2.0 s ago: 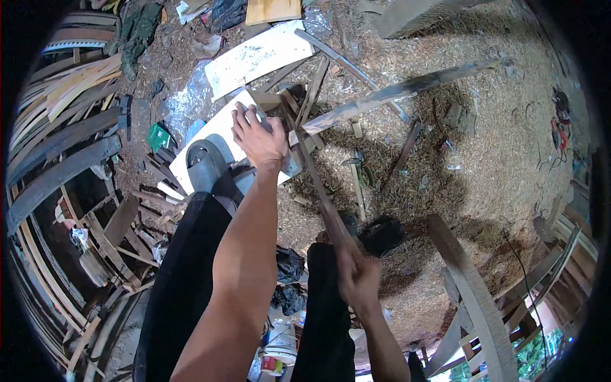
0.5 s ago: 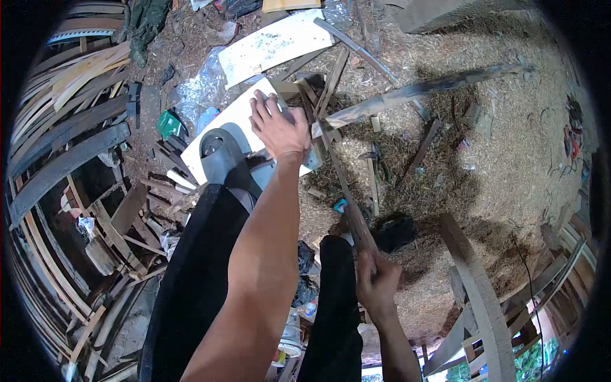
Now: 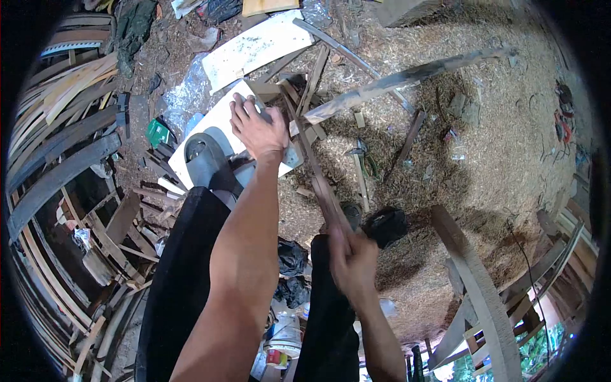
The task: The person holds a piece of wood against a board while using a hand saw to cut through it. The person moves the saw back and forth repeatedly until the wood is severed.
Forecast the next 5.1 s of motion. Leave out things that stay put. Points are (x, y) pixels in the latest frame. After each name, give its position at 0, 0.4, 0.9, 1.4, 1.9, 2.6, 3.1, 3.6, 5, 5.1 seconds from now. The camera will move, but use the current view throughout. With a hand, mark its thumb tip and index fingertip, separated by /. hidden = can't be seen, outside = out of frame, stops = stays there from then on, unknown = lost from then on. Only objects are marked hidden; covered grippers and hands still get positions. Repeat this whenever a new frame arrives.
hand saw with wooden handle: (319, 181) (287, 106) (320, 180) (319, 181) (290, 113) (292, 118) (291, 118) (319, 181) (284, 110) (288, 113)
right hand: (333, 228)/(332, 225) (290, 126)/(300, 152) (334, 225)/(334, 225) (333, 239)/(334, 236) (296, 141)/(303, 163) (298, 146)/(309, 167) (299, 145)/(305, 172) (329, 231)/(337, 249) (293, 136)/(300, 162) (297, 144)/(302, 171)

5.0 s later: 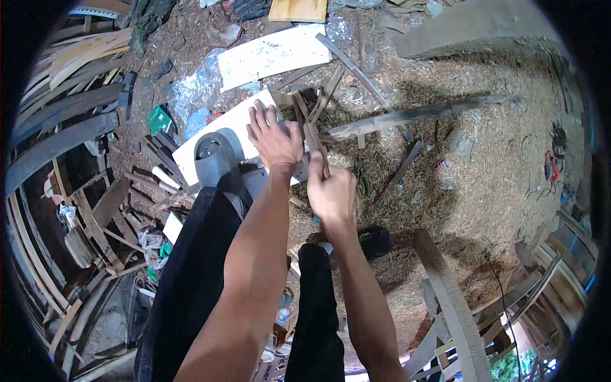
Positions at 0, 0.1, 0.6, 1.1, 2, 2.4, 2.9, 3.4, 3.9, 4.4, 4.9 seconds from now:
hand saw with wooden handle: (309, 130) (312, 134) (315, 144) (324, 177) (311, 130) (338, 223) (331, 190) (311, 131) (313, 140) (332, 195) (338, 217)
right hand: (315, 156)/(314, 180) (318, 165)/(315, 188) (319, 171)/(318, 194) (332, 217)/(331, 221) (316, 156)/(315, 177) (346, 269)/(343, 264) (338, 234)/(334, 248) (318, 157)/(315, 182) (318, 168)/(318, 190) (341, 241)/(342, 229) (343, 267)/(340, 272)

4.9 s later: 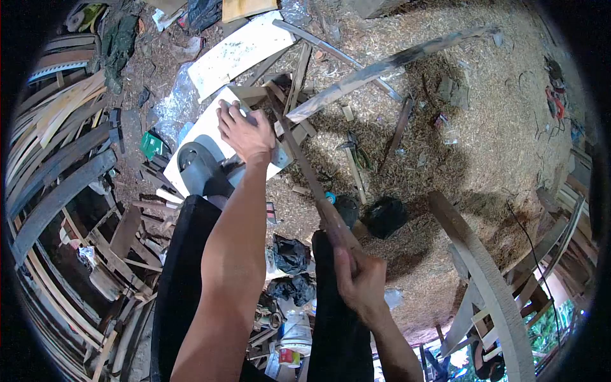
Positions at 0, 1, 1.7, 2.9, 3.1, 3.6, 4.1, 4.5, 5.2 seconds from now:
hand saw with wooden handle: (318, 194) (269, 115) (267, 111) (262, 114) (290, 152) (264, 110) (279, 132) (317, 196) (320, 200)
right hand: (332, 247)/(334, 253) (281, 137)/(292, 161) (277, 131)/(293, 157) (269, 125)/(287, 159) (304, 191)/(310, 202) (273, 120)/(288, 152) (291, 154)/(301, 183) (335, 246)/(334, 248) (339, 244)/(338, 257)

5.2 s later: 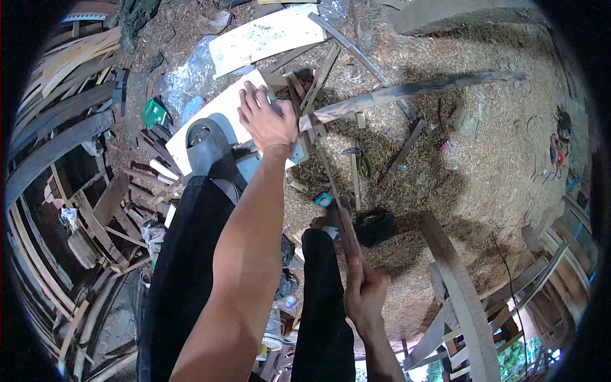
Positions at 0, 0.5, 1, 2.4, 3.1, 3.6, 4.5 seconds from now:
hand saw with wooden handle: (339, 205) (314, 132) (299, 97) (301, 108) (309, 124) (311, 137) (326, 178)
right hand: (352, 252)/(344, 263) (323, 169)/(320, 188) (303, 105)/(308, 138) (308, 127)/(317, 158) (317, 151)/(321, 180) (317, 167)/(316, 198) (342, 227)/(339, 242)

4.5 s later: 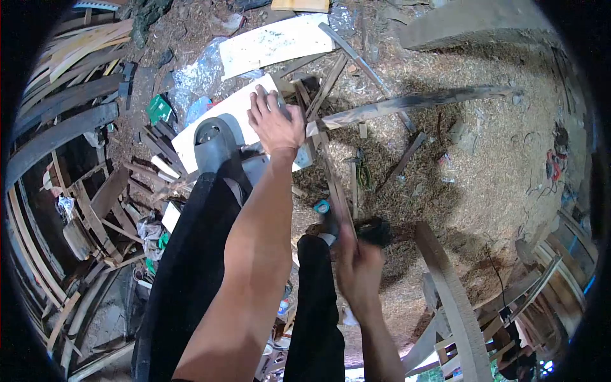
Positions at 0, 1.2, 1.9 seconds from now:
hand saw with wooden handle: (332, 181) (325, 145) (331, 177)
right hand: (346, 228)/(342, 244) (331, 183)/(330, 201) (339, 222)/(337, 221)

